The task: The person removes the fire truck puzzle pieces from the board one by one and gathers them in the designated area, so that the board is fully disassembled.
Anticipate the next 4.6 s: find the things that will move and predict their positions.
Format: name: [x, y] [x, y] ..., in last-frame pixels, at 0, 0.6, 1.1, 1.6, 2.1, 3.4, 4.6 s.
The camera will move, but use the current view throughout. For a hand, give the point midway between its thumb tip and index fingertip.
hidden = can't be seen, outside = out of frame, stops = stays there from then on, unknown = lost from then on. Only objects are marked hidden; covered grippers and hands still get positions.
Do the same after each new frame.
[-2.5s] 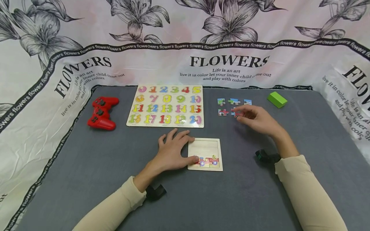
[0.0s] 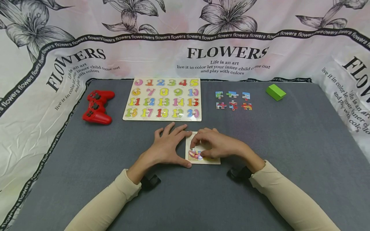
red and tan jigsaw corner piece with white stripe: [193, 155] [192, 154] [200, 140] [213, 122] [218, 120] [221, 119] [221, 117]
right hand: [199, 152] [196, 151] [203, 134] [217, 118] [221, 117] [224, 119] [226, 117]

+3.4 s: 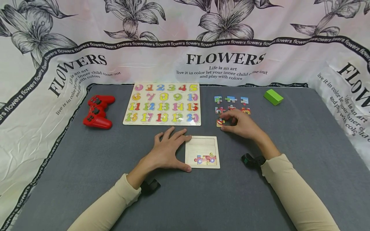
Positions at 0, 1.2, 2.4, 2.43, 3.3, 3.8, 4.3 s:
right hand: [223, 123] [225, 120] [205, 150] [205, 150] [206, 157] stops

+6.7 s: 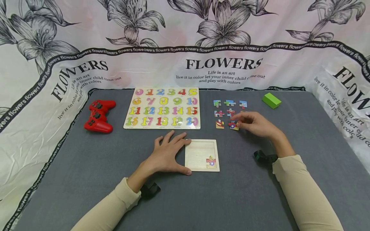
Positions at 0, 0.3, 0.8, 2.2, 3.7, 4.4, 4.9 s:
right hand: [235, 123] [234, 122] [234, 125] [237, 123] [211, 150] [213, 162] [212, 163]

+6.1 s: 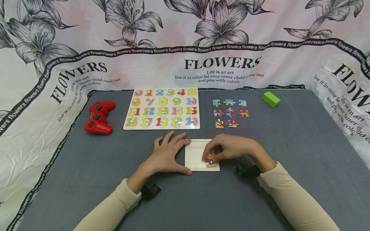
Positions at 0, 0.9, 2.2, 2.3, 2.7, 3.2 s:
red jigsaw corner piece with wheel and yellow tab: [210, 161] [232, 130] [245, 123] stops
right hand: [211, 160] [233, 129] [247, 121] [247, 121] [248, 123] [249, 125]

